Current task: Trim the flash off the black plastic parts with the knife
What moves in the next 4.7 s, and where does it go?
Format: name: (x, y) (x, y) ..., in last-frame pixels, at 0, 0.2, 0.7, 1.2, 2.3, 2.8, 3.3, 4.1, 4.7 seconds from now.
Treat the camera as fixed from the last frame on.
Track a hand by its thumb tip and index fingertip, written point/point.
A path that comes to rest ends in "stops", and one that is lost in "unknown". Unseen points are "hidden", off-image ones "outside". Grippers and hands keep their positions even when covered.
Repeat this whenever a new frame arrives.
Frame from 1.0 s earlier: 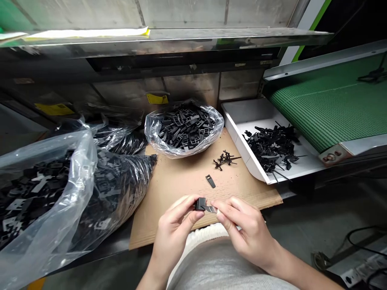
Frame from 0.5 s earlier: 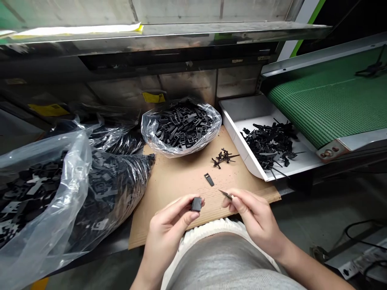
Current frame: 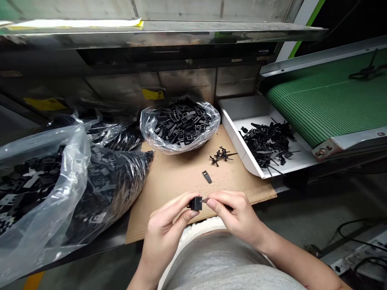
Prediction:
craft knife: (210, 201) (217, 220) (213, 185) (209, 199) (210, 195) (209, 199) (209, 202) (209, 196) (208, 191)
left hand: (194, 209)/(199, 196) (194, 207)/(196, 195) (185, 203)/(196, 197) (195, 205)/(196, 198) (186, 210)/(198, 202) (187, 209)/(201, 202) (191, 211)/(204, 205) (193, 207)/(196, 196) (194, 209)/(197, 200)
right hand: (207, 204)/(205, 216) (204, 218)/(207, 233) (214, 189)/(211, 194) (216, 204)/(207, 201) (211, 203)/(204, 211) (213, 202)/(212, 219) (210, 205)/(213, 220) (218, 200)/(205, 191) (216, 196)/(204, 187)

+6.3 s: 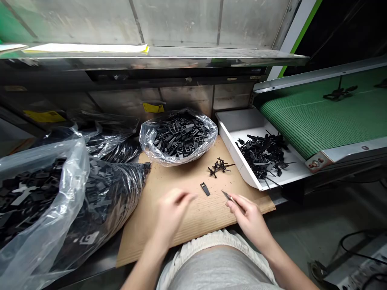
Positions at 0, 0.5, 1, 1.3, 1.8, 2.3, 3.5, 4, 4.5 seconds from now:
craft knife: (230, 199) (237, 196) (216, 214) (219, 217) (217, 215) (235, 191) (219, 216) (225, 201) (218, 209)
flat slotted black plastic lever: (205, 188) (212, 200) (199, 225) (200, 222) (200, 222) (198, 228) (211, 221) (210, 223) (200, 227)
left hand: (198, 190)/(195, 192) (212, 203)/(212, 195) (203, 228)/(200, 232) (201, 226)/(203, 230) (200, 226)/(202, 228) (201, 231)/(203, 235) (205, 226)/(212, 213) (204, 228)/(211, 216) (191, 215)/(199, 213)
right hand: (229, 202)/(223, 199) (237, 202)/(228, 201) (221, 223)/(211, 217) (224, 220)/(214, 219) (223, 221)/(214, 219) (236, 197)/(228, 199) (226, 224)/(216, 214) (231, 207)/(225, 202) (208, 216)/(204, 216)

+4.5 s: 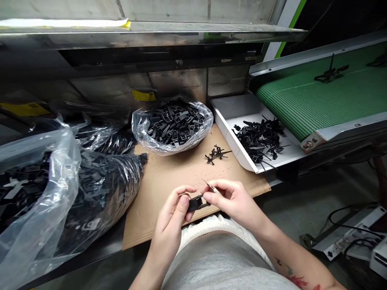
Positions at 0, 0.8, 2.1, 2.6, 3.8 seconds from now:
craft knife: (213, 189) (188, 202) (215, 172) (204, 194) (195, 196)
flat slotted black plastic lever: (195, 204) (170, 207) (206, 185) (189, 198) (184, 204)
left hand: (187, 196)/(195, 194) (176, 198)/(175, 196) (212, 184)/(214, 187) (186, 187)/(192, 202) (181, 194)/(189, 208)
right hand: (203, 196)/(199, 197) (180, 217)/(177, 197) (221, 176)/(213, 178) (212, 195)/(202, 197) (196, 193)/(204, 208)

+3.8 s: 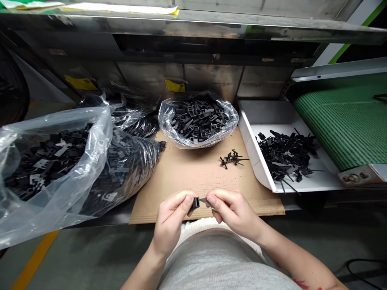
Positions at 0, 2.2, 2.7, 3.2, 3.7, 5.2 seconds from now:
craft knife: (206, 201) (264, 146) (220, 189) (232, 199) (254, 170) (227, 203)
black plastic sprue: hidden (254, 149) (228, 171) (213, 184) (242, 161) (244, 167)
chunky black plastic clip: hidden (248, 138) (194, 183) (198, 182) (202, 185) (218, 196)
flat slotted black plastic lever: hidden (271, 159) (235, 178) (219, 187) (225, 186) (225, 186)
small black plastic latch: hidden (251, 163) (196, 174) (200, 174) stops
left hand: (192, 195)/(197, 211) (176, 188)/(178, 189) (195, 193)/(197, 188) (199, 188)/(200, 184) (205, 185)/(205, 182) (216, 206)/(223, 196)
right hand: (207, 198)/(213, 216) (265, 141)/(262, 146) (192, 182)/(193, 179) (220, 180)/(220, 180) (242, 163)/(245, 156) (236, 202)/(226, 198)

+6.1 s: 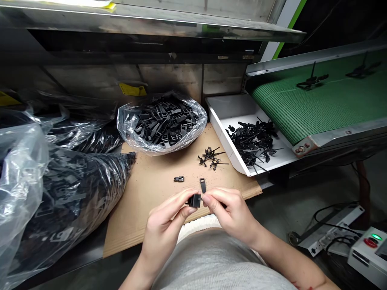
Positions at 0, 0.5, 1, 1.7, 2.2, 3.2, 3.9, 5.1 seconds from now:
craft knife: (204, 199) (214, 187) (214, 190) (208, 190) (202, 194) (200, 197) (201, 188) (215, 191)
chunky black plastic clip: (194, 201) (193, 189) (191, 190) (186, 187) (187, 195) (187, 199) (190, 187) (189, 192)
left hand: (193, 206)/(199, 193) (192, 194)/(195, 182) (192, 197)/(194, 186) (188, 189)/(183, 185) (190, 198)/(192, 194) (187, 203)/(194, 195) (193, 193)/(193, 184) (193, 197)/(195, 188)
right hand: (206, 196)/(206, 214) (211, 188)/(211, 201) (199, 174)/(203, 179) (212, 198)/(201, 191) (205, 198)/(198, 195) (196, 206)/(196, 215) (204, 195)/(195, 200) (203, 194)/(198, 197)

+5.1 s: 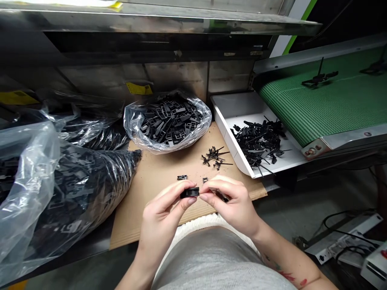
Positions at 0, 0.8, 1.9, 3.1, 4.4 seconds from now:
craft knife: (216, 193) (208, 194) (205, 191) stops
chunky black plastic clip: (190, 193) (197, 197) (193, 190) stops
right hand: (203, 196)/(198, 198) (212, 195)/(206, 205) (210, 195)/(202, 200) (210, 190)/(208, 206) (207, 192)/(201, 205)

